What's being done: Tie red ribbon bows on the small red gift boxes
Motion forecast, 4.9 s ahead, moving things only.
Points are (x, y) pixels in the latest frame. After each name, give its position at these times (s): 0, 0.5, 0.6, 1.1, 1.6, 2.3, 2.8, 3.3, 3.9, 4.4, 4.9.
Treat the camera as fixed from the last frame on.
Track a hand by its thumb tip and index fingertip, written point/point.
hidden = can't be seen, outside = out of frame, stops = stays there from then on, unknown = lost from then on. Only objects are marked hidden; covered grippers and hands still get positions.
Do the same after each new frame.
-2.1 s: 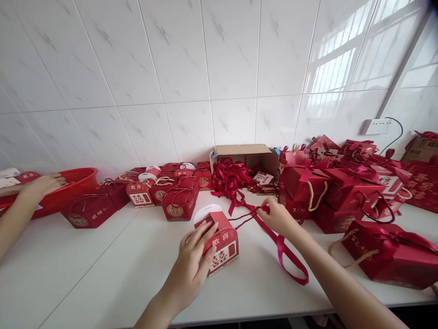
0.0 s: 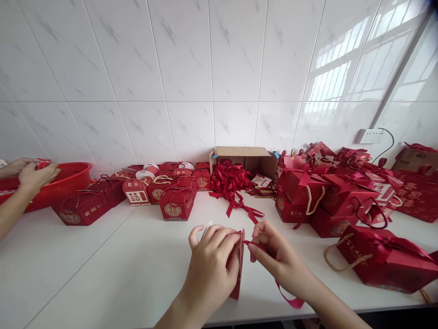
small red gift box with red cord handle: (231, 263) (229, 263) (227, 264) (222, 264) (222, 265) (231, 268) stops
red satin ribbon: (279, 285) (267, 269) (256, 262) (250, 237) (247, 251) (248, 250) (213, 240) (232, 239) (232, 238) (228, 238) (227, 239)
left hand: (236, 242)/(246, 240) (230, 233)/(239, 238) (227, 224)/(236, 227) (211, 233)/(204, 220) (214, 238)/(208, 225) (205, 232)/(211, 244) (170, 248)/(166, 255) (206, 257)/(208, 246) (192, 240)/(191, 241) (173, 247)/(175, 242) (157, 207)/(160, 202)
right hand: (251, 242)/(256, 243) (249, 230)/(243, 227) (244, 225)/(238, 223) (241, 208)/(243, 226) (220, 234)/(226, 247) (223, 235)/(222, 245) (259, 226)/(253, 232) (268, 244)/(259, 235) (277, 236)/(274, 233) (277, 238)/(273, 235) (281, 202)/(274, 195)

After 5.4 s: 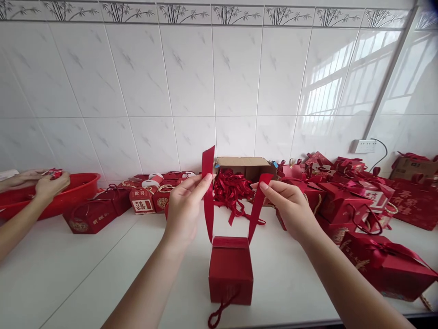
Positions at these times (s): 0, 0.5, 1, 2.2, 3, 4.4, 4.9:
red satin ribbon: (230, 240) (230, 242) (235, 241) (241, 199) (229, 204) (235, 241) (236, 240)
left hand: (211, 175)/(213, 173) (209, 181)/(209, 177) (211, 175)/(214, 176) (242, 195)/(243, 201) (219, 205)/(236, 211) (162, 269)/(180, 277) (215, 237)/(219, 232)
right hand: (261, 185)/(250, 187) (268, 178)/(260, 183) (266, 169)/(263, 179) (245, 201)/(232, 195) (248, 206)/(228, 202) (291, 256)/(285, 252) (256, 240)/(257, 245)

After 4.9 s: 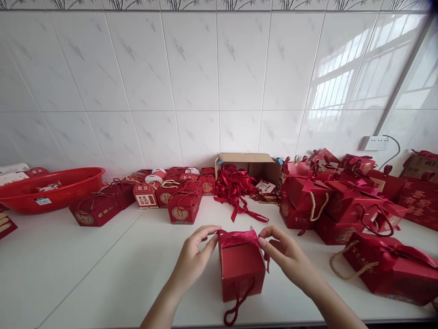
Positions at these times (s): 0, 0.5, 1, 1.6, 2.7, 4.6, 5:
red satin ribbon: (239, 238) (236, 238) (234, 236) (239, 239) (240, 246) (237, 253) (241, 250)
left hand: (217, 234)/(221, 228) (224, 242)/(219, 255) (234, 242)/(225, 252) (242, 251)/(236, 255) (202, 250)/(200, 250) unknown
right hand: (260, 238)/(260, 243) (254, 234)/(264, 248) (244, 234)/(259, 246) (245, 237)/(256, 247) (272, 230)/(270, 243) (279, 258)/(266, 270) (276, 219)/(275, 219)

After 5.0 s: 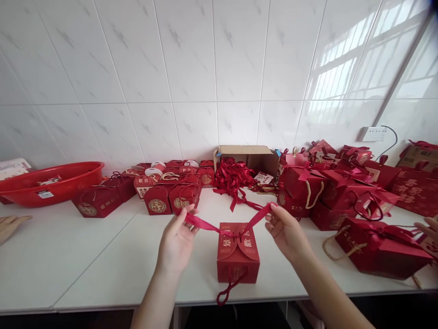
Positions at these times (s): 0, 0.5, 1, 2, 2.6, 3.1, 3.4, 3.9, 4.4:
red satin ribbon: (237, 234) (239, 200) (238, 200) (250, 237) (237, 229) (251, 235) (244, 234) (246, 237) (249, 230)
left hand: (186, 208)/(192, 205) (235, 166)/(246, 153) (230, 168)/(240, 160) (242, 249)/(246, 236) (251, 250)/(244, 235) (245, 245)/(241, 225) (208, 219)/(213, 223) (181, 221)/(178, 227) (199, 169)/(202, 167)
right hand: (272, 206)/(271, 206) (247, 183)/(241, 183) (253, 181)/(248, 184) (293, 206)/(290, 213) (228, 173)/(231, 189) (291, 200)/(289, 209) (294, 202)/(290, 210) (298, 205)/(294, 211) (280, 171)/(276, 175)

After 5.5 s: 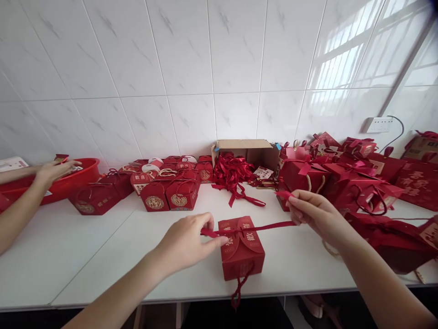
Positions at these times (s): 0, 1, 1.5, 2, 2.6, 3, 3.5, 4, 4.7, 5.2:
red satin ribbon: (241, 231) (236, 231) (236, 231) (236, 231) (236, 232) (238, 233) (236, 232) (245, 233) (245, 220) (248, 222)
left hand: (226, 237)/(214, 233) (231, 227)/(224, 226) (230, 230)/(226, 222) (230, 229)/(224, 226) (229, 228)/(221, 232) (226, 232)/(213, 237) (201, 223)/(198, 215) (231, 243)/(238, 233) (236, 222)/(234, 225) (241, 225)/(249, 222)
right hand: (290, 199)/(297, 211) (253, 235)/(245, 222) (251, 234)/(246, 223) (251, 232)/(245, 222) (257, 228)/(251, 221) (281, 212)/(275, 213) (257, 224)/(253, 221) (257, 224)/(263, 240) (257, 218)/(257, 224) (260, 226)/(269, 237)

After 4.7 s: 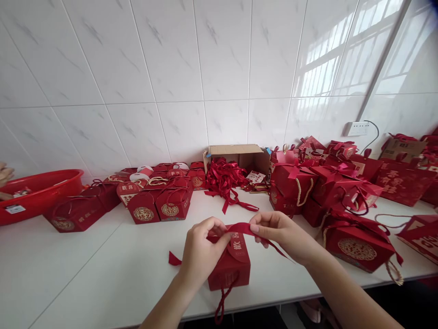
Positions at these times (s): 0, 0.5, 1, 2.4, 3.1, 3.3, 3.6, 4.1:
red satin ribbon: (237, 228) (241, 231) (237, 220) (215, 231) (219, 223) (221, 227) (221, 228) (220, 231)
left hand: (229, 231)/(227, 234) (234, 233)/(242, 230) (231, 222)/(230, 227) (202, 225)/(207, 227) (217, 208)/(215, 218) (223, 231)/(222, 233) (217, 233)/(217, 236) (216, 236)/(215, 241)
right hand: (249, 226)/(250, 231) (253, 234)/(262, 244) (249, 219)/(248, 234) (224, 231)/(222, 236) (225, 226)/(229, 248) (226, 226)/(233, 248) (225, 227)/(228, 224) (226, 237)/(221, 236)

